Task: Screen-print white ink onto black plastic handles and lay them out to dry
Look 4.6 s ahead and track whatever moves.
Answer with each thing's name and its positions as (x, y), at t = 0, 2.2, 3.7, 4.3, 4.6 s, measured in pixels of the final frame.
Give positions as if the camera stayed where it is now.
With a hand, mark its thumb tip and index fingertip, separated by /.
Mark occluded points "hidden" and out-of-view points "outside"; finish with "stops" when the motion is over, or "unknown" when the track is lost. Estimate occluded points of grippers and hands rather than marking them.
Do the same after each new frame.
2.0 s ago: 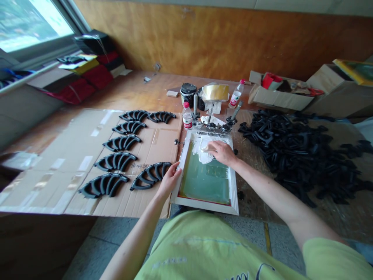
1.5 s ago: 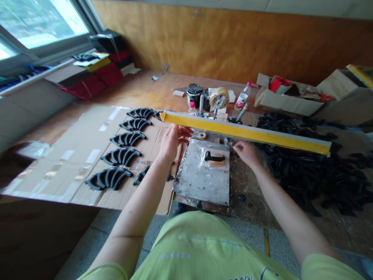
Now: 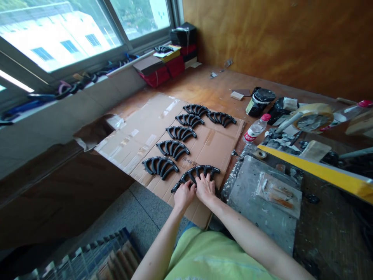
screen-printing frame with green mesh: (326, 167) (326, 167) hidden (279, 215) (283, 218)
small wooden squeegee: (315, 151) (315, 151) (315, 151) (287, 200) (290, 199)
bunch of black plastic handles: (199, 173) (220, 133) stops
black plastic handle: (180, 183) hidden hidden (220, 169) (220, 169)
right hand: (198, 187)/(197, 182) outside (346, 197)/(345, 184) (291, 202)/(284, 202) (292, 201)/(281, 197)

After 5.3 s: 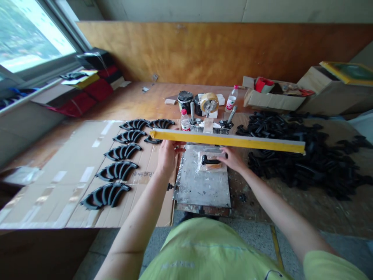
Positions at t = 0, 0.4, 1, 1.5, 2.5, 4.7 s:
screen-printing frame with green mesh: (220, 140) (220, 139) (220, 139) (213, 170) (207, 174) (213, 164)
small wooden squeegee: (208, 125) (208, 125) (208, 125) (208, 125) (209, 162) (209, 127)
black plastic handle: (211, 160) (188, 167) (161, 166) (161, 167) (160, 168) hidden
black plastic handle: hidden (199, 180) (216, 160) hidden hidden (150, 169)
left hand: (170, 135)/(178, 134) (189, 172)/(194, 179) (166, 161)/(167, 168) (174, 154)/(181, 156) (184, 172)/(181, 167) (171, 149)/(181, 151)
right hand: (222, 154)/(222, 150) (210, 175)/(205, 173) (221, 163)/(217, 161) (234, 146)/(230, 142) (211, 162)/(206, 162) (232, 147)/(232, 144)

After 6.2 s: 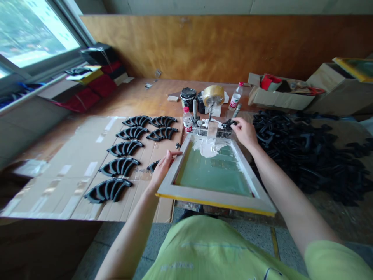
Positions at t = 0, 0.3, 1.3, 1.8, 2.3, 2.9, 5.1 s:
screen-printing frame with green mesh: (212, 170) (225, 142) (189, 156) stops
black plastic handle: hidden (212, 160) hidden hidden (176, 182) (193, 184) hidden
white tissue: (214, 122) (214, 122) (214, 122) (217, 119) (254, 133) (222, 174) (223, 178)
clear plastic bottle with red cap: (188, 121) (188, 121) (188, 121) (188, 121) (188, 121) (188, 121) (194, 182)
left hand: (172, 151)/(181, 152) (172, 133)/(181, 133) unknown
right hand: (231, 129)/(231, 124) (220, 160)/(221, 155) (235, 129)/(231, 130) (224, 121)/(222, 121) (256, 136)/(256, 130) (229, 177)/(229, 171) (224, 174)/(222, 170)

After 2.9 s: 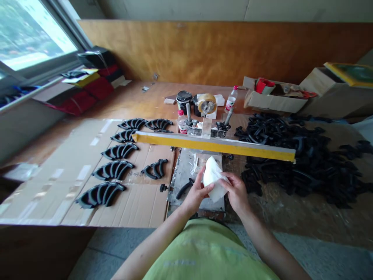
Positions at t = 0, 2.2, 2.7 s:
white tissue: (213, 177) (215, 181) (221, 178)
clear plastic bottle with red cap: (182, 123) (187, 185) (201, 186)
left hand: (213, 183)/(205, 167) (181, 199)/(181, 182) (193, 189)/(197, 181)

